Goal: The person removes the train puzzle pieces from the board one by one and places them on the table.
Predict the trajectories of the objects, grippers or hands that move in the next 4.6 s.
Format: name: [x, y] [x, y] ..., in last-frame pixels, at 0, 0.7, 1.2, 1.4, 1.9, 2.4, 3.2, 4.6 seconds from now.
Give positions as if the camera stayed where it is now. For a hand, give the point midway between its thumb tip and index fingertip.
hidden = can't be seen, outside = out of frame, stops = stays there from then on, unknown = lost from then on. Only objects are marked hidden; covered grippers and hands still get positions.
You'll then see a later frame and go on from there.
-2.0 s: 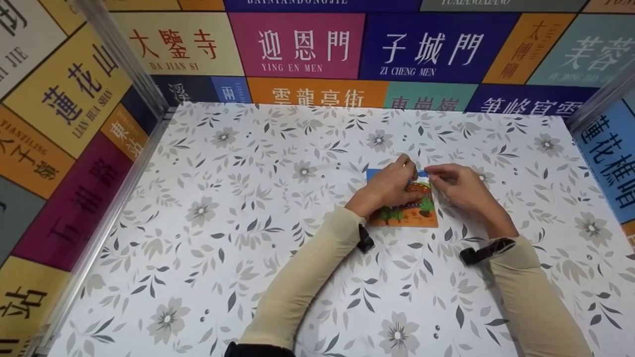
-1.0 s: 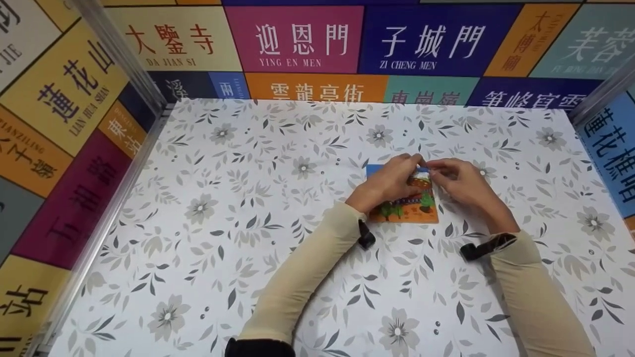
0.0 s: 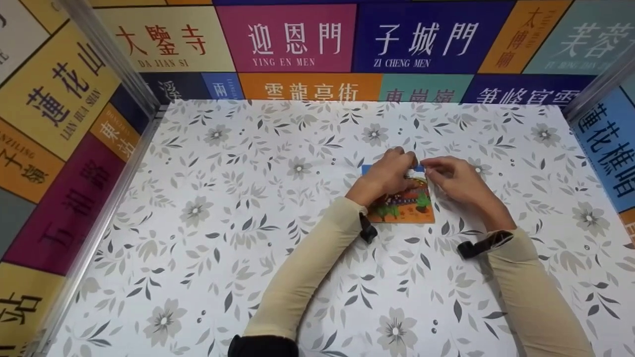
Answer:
puzzle piece with cloud and red train carriage: [417, 176] [417, 173] [416, 174] [416, 176] [405, 168] [373, 170] [349, 171] [349, 168]
left hand: [422, 171] [427, 169] [422, 168] [420, 170] [415, 164] [385, 167] [357, 167] [364, 165]
right hand: [428, 162] [429, 164] [429, 169] [426, 172] [422, 177] [420, 177] [427, 167] [426, 172]

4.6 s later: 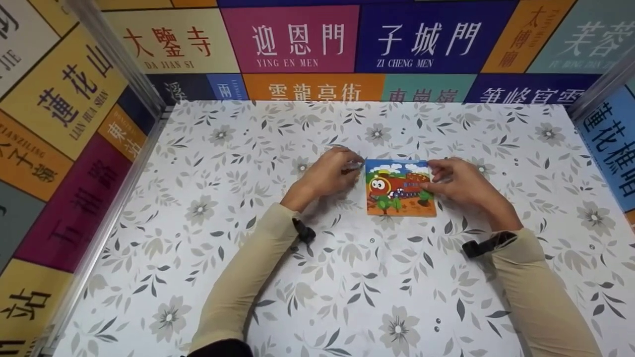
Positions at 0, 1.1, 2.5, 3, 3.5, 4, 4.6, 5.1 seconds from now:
left hand: [367, 164] [399, 168] [401, 169] [404, 166] [408, 163] stops

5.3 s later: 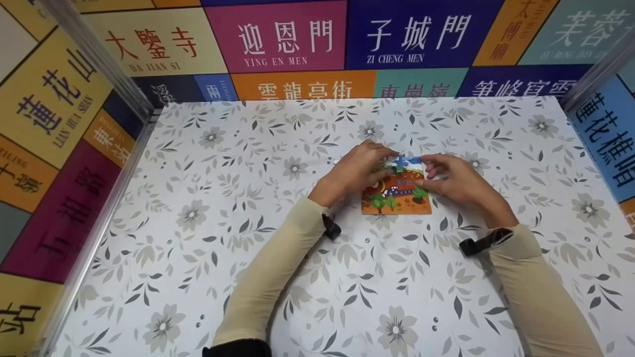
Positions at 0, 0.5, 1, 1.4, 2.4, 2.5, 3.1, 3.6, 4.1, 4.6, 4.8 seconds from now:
puzzle piece with blue sky and clouds: [396, 163] [374, 163] [353, 167] [336, 164] [321, 165] stops
left hand: [401, 160] [386, 161] [366, 164] [344, 160] [326, 164] [327, 164] [327, 165] [334, 162] [354, 160] [370, 163] [375, 165]

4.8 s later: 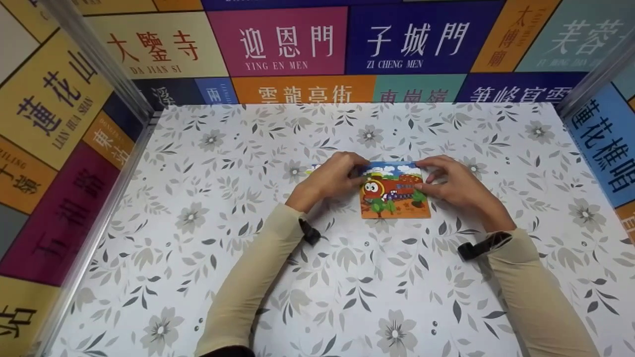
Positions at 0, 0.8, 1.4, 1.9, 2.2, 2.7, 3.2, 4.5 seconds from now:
left hand: [375, 169] [378, 171] [377, 173] [381, 168] [383, 165] [385, 167] stops

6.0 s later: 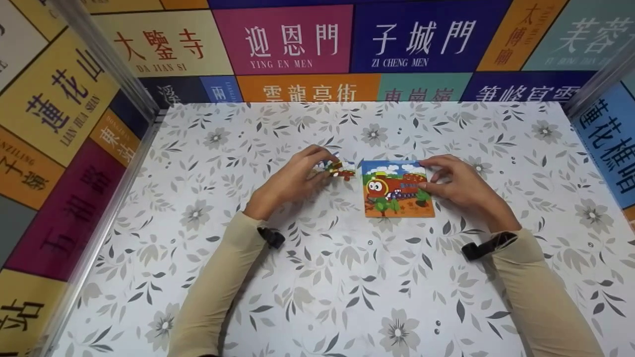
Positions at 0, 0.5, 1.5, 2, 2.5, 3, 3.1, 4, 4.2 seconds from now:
puzzle piece with cloud and yellow train chimney: [332, 166] [309, 166] [302, 170] stops
left hand: [341, 164] [319, 165] [306, 167] [307, 167] [308, 166] [340, 171] [354, 176] [406, 185] [409, 183]

